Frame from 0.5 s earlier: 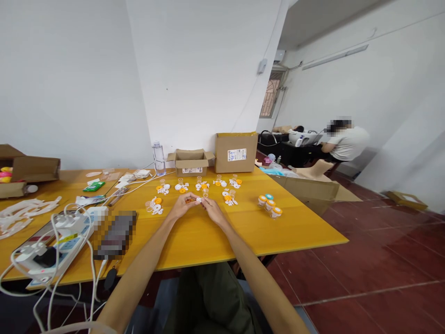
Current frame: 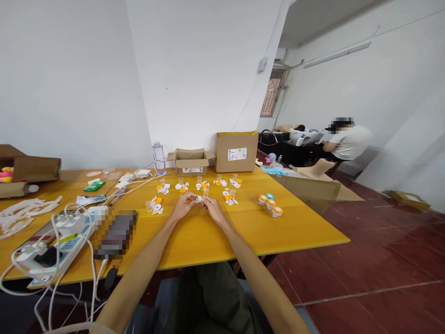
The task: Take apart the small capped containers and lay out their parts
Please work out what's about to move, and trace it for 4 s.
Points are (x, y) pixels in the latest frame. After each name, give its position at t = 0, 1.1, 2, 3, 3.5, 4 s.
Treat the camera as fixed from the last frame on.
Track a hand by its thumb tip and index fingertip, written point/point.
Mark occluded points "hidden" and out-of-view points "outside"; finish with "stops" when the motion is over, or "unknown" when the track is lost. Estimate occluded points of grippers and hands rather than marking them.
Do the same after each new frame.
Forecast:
left hand: (199, 200)/(199, 202) (198, 199)/(201, 199) (201, 202)/(201, 201) (200, 203)/(200, 205) (201, 206)/(205, 204) (191, 206)/(196, 197)
right hand: (201, 196)/(202, 207) (199, 199)/(197, 203) (200, 197)/(202, 208) (205, 199)/(207, 205) (209, 200)/(205, 199) (205, 204)/(199, 202)

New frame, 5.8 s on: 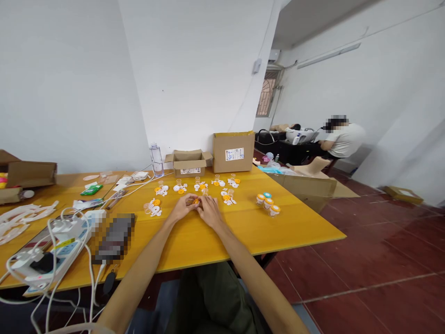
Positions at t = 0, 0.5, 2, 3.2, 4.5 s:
left hand: (200, 205)/(198, 199) (200, 204)/(198, 200) (190, 206)/(197, 206) (193, 207)/(196, 208) (196, 202)/(197, 204)

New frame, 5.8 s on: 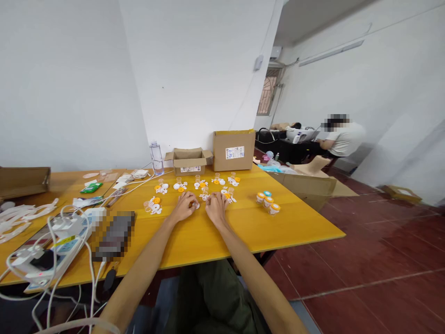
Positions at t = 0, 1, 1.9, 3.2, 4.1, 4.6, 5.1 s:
right hand: (208, 202)/(205, 201) (197, 205)/(195, 208) (206, 201)/(202, 203) (197, 202)/(194, 206) (203, 201)/(199, 203) (201, 199)/(198, 201) (207, 196)/(202, 196)

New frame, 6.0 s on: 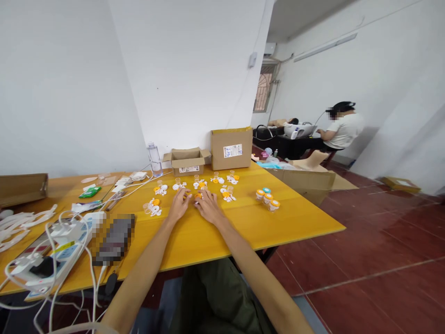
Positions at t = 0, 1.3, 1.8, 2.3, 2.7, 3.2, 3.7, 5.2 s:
small clear container with orange cap and white inserts: (197, 199) (205, 198) (210, 200) (220, 198) (223, 196) (227, 195) stops
pile of orange, white and clear container parts: (228, 194) (225, 192) hidden hidden hidden (247, 191) stops
small clear container with orange cap: (275, 205) (275, 205) (275, 205) (275, 205) (275, 205) (275, 205) hidden (212, 209)
left hand: (190, 195)/(192, 194) (208, 209)/(205, 192) (215, 208)/(212, 194) (224, 201)/(225, 198) (237, 198)/(236, 197) (241, 196)/(240, 194) (232, 199)/(233, 193) (217, 213)/(218, 208)
right hand: (195, 205)/(193, 204) (219, 194)/(217, 194) (227, 192)/(225, 192) (238, 187)/(237, 188) (241, 183)/(237, 186) (254, 186)/(252, 186) (270, 193)/(273, 189) (209, 215)/(210, 202)

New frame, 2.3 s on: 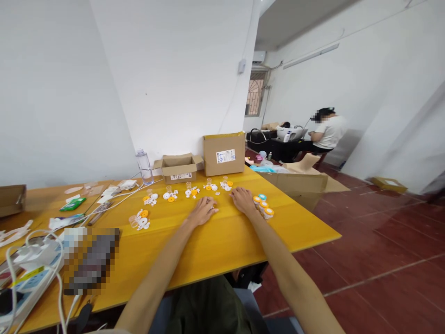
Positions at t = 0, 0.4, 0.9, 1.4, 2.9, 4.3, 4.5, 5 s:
small clear container with orange cap and white inserts: (212, 207) (215, 206) (220, 204) stops
small clear container with orange cap: (268, 213) (268, 213) (268, 213) hidden (202, 222) (186, 215) stops
left hand: (217, 210)/(218, 206) (230, 206)/(230, 205) (235, 204)/(234, 201) (225, 208)/(227, 201) (209, 225)/(211, 219) (187, 205)/(185, 217) (185, 203)/(184, 216) (172, 198)/(174, 204)
right hand: (232, 194)/(230, 195) (234, 191)/(231, 194) (247, 193)/(246, 193) (264, 201)/(266, 196) (202, 226)/(202, 212) (187, 218)/(189, 216) (188, 218)/(189, 214) (185, 215)/(183, 213)

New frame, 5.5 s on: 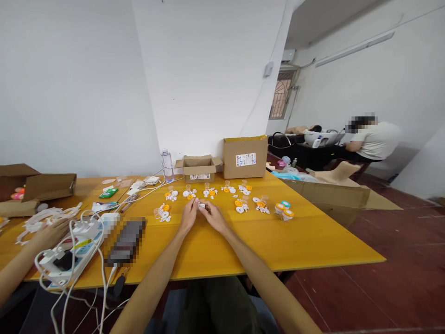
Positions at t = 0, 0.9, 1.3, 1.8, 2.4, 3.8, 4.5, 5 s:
left hand: (199, 198)/(199, 207) (197, 201)/(198, 207) (196, 206)/(197, 204) (192, 207)/(197, 204) (204, 207)/(206, 210) stops
right hand: (200, 207)/(198, 208) (201, 206)/(198, 208) (205, 208)/(205, 208) (203, 209)/(203, 209) (202, 211)/(202, 204) (205, 198)/(206, 213) (205, 202)/(205, 207) (204, 203)/(204, 210)

